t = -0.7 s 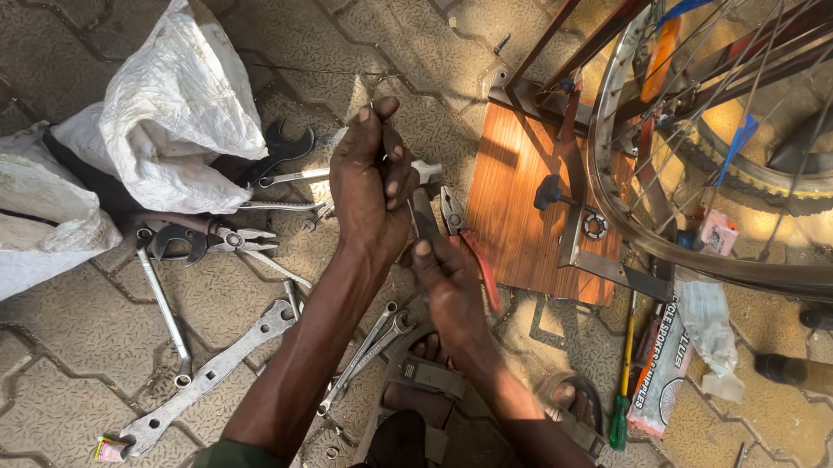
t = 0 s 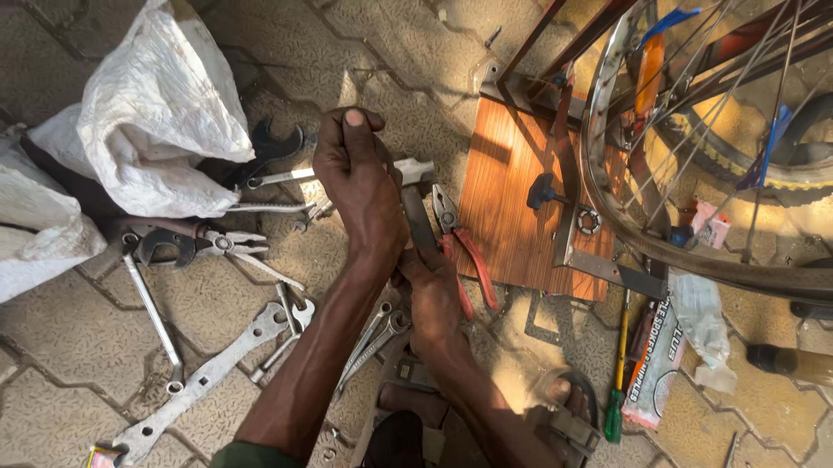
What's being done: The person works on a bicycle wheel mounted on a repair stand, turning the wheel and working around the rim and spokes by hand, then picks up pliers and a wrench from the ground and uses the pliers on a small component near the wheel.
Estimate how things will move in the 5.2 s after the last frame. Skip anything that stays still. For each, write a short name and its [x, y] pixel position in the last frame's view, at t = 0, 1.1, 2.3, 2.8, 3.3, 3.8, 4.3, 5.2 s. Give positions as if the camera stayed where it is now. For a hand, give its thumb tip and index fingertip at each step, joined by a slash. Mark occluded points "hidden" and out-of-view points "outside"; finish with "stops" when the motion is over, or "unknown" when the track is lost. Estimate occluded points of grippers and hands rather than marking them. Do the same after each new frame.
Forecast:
thin metal bicycle spoke: hidden hidden [406, 166] [397, 153] [375, 171] [386, 166] [398, 175] [399, 189]
red-handled pliers: [456, 243] [456, 243] [456, 243] [455, 234] [452, 200] [452, 198] [460, 206] [463, 216]
left hand: [352, 112]/[377, 130] [345, 103]/[366, 115] [390, 132]/[416, 125] [399, 139]/[419, 129] [380, 140]/[401, 149] [394, 151]/[412, 153] [407, 159]/[429, 177] [442, 181]/[424, 184]
right hand: [403, 248]/[393, 267] [399, 244]/[389, 275] [418, 233]/[405, 233] [441, 272]/[472, 234] [443, 232]/[437, 211] [443, 229]/[456, 180] [455, 231]/[470, 173] [459, 230]/[470, 217]

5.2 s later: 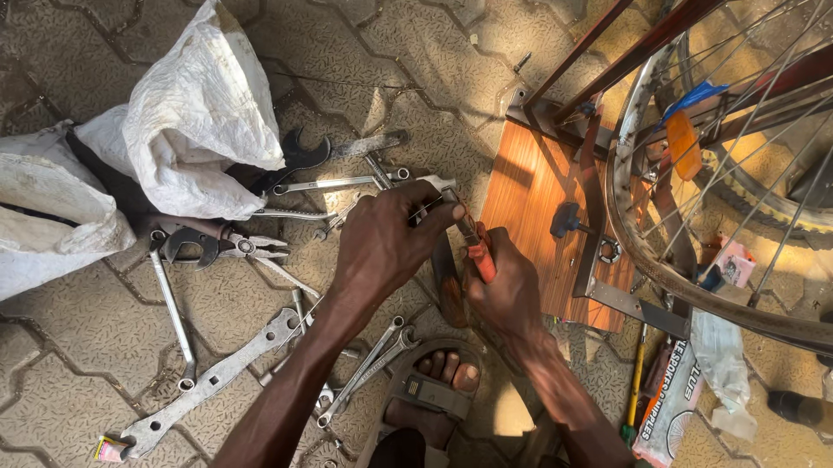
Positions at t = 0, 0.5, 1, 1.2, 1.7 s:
thin metal bicycle spoke: [411, 216] [377, 208] [337, 199] [338, 202] [344, 199]
red-handled pliers: [475, 246] [464, 238] [468, 261] [473, 266] [478, 272]
left hand: [455, 212]/[437, 212] [418, 190]/[424, 186] [407, 188]/[431, 171] [410, 202]/[439, 178] [419, 206]/[449, 185]
right hand: [469, 259]/[482, 246] [452, 250]/[460, 229] [471, 297]/[441, 274] [476, 304]/[440, 281] [484, 309]/[441, 290]

